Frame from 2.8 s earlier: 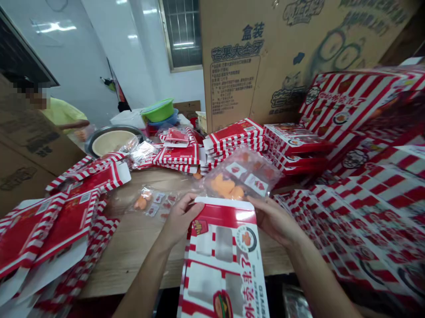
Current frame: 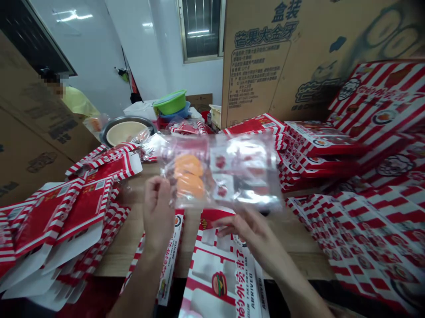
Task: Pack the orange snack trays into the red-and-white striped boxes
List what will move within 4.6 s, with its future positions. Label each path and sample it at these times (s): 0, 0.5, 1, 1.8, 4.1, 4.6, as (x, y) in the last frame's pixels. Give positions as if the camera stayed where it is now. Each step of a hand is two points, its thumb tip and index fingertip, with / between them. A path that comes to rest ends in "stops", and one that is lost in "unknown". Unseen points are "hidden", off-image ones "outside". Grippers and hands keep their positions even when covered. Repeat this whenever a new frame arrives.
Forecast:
red-and-white striped box: (222, 269) (222, 269) (228, 270) (248, 288) (133, 234) (133, 234)
clear-wrapped orange snack tray: (218, 172) (244, 142) (288, 184) (264, 199) (130, 239) (130, 239)
left hand: (172, 183)/(172, 187) (213, 194)/(217, 186) (215, 207)/(215, 207) (224, 223)/(217, 229) (193, 216)/(197, 205) (237, 201)/(244, 199)
right hand: (233, 214)/(220, 214) (262, 189)/(257, 168) (263, 190)/(264, 186) (285, 171)/(277, 161) unknown

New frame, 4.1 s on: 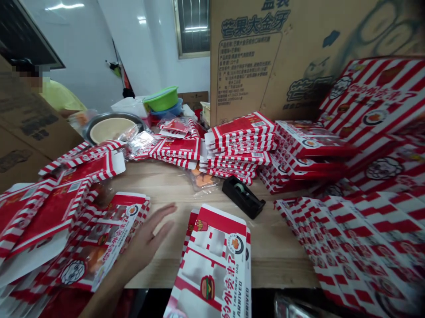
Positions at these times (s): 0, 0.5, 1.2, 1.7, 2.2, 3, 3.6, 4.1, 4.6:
red-and-white striped box: (212, 269) (212, 269) (217, 290) (214, 298) (219, 299) (168, 260) (141, 238) stops
red-and-white striped box: hidden hidden hidden hidden hidden (184, 287) (205, 275) (192, 283) (192, 283)
clear-wrapped orange snack tray: hidden (279, 243) (339, 181) (258, 204) (237, 224) hidden hidden (140, 243) (140, 243)
clear-wrapped orange snack tray: (205, 179) (205, 179) (205, 179) (205, 179) (205, 179) (205, 179) (204, 178) (132, 180) (247, 187)
left hand: (171, 221)/(178, 208) (211, 208)/(221, 206) (214, 229)/(211, 227) (199, 225)/(199, 234) (204, 229)/(201, 240) unknown

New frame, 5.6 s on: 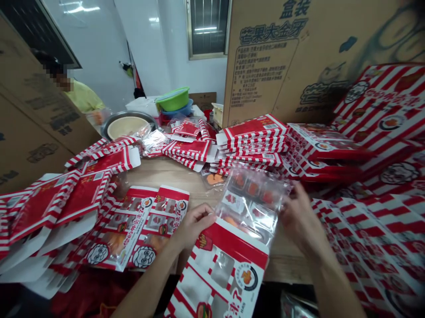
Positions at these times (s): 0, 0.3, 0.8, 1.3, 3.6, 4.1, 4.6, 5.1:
red-and-white striped box: (219, 276) (216, 268) (183, 224) (166, 236) (178, 234) stops
red-and-white striped box: (233, 273) (233, 273) (233, 273) (233, 273) (233, 273) (233, 273) (233, 273) (223, 277)
clear-wrapped orange snack tray: (251, 208) (216, 269) (182, 229) (165, 241) (177, 239) stops
clear-wrapped orange snack tray: (215, 178) (215, 178) (215, 178) (215, 178) (215, 178) (215, 178) (215, 178) (220, 168)
left hand: (218, 217)/(214, 223) (207, 209)/(207, 217) (136, 229)/(139, 225) (155, 254)/(156, 241) unknown
right hand: (285, 197)/(280, 183) (257, 222)/(243, 228) (212, 179)/(209, 183) (189, 206)/(195, 197) unknown

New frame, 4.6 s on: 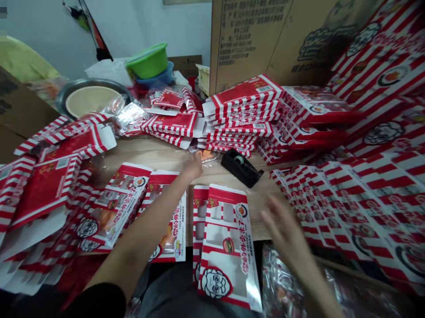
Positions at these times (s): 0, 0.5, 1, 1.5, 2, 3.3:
red-and-white striped box: (227, 243) (214, 244) (211, 247) (211, 247) (222, 255) (230, 274)
clear-wrapped orange snack tray: (207, 156) (207, 143) (230, 165) (274, 167) (281, 156) (251, 187)
left hand: (203, 163)/(200, 156) (193, 134)/(195, 135) (165, 141)/(171, 143) (199, 183)/(205, 184) (206, 202)/(207, 195) (209, 208)/(205, 214)
right hand: (256, 213)/(260, 198) (234, 230)/(234, 212) (237, 202)/(229, 202) (249, 189)/(243, 181) (260, 170)/(257, 170) (285, 158)/(280, 156)

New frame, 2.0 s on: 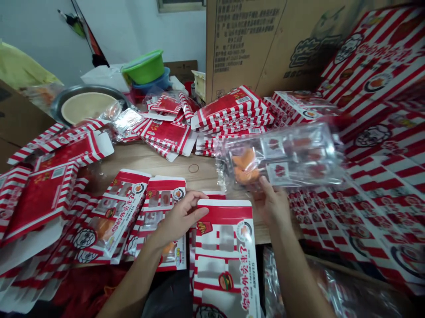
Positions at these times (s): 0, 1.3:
red-and-white striped box: (224, 263) (234, 283)
clear-wrapped orange snack tray: (279, 161) (250, 190)
left hand: (207, 209)/(207, 202) (210, 215)/(206, 221)
right hand: (259, 176)/(256, 175) (282, 163)/(278, 162)

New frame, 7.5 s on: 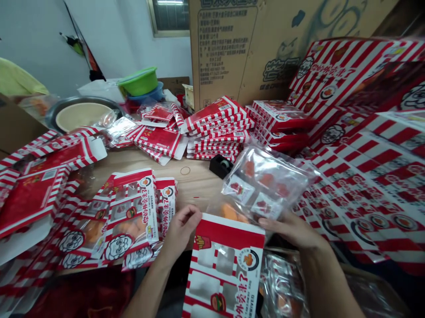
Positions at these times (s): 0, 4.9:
red-and-white striped box: (224, 274) (160, 222)
clear-wrapped orange snack tray: (260, 190) (162, 226)
right hand: (259, 218)/(250, 211) (176, 212)/(169, 209)

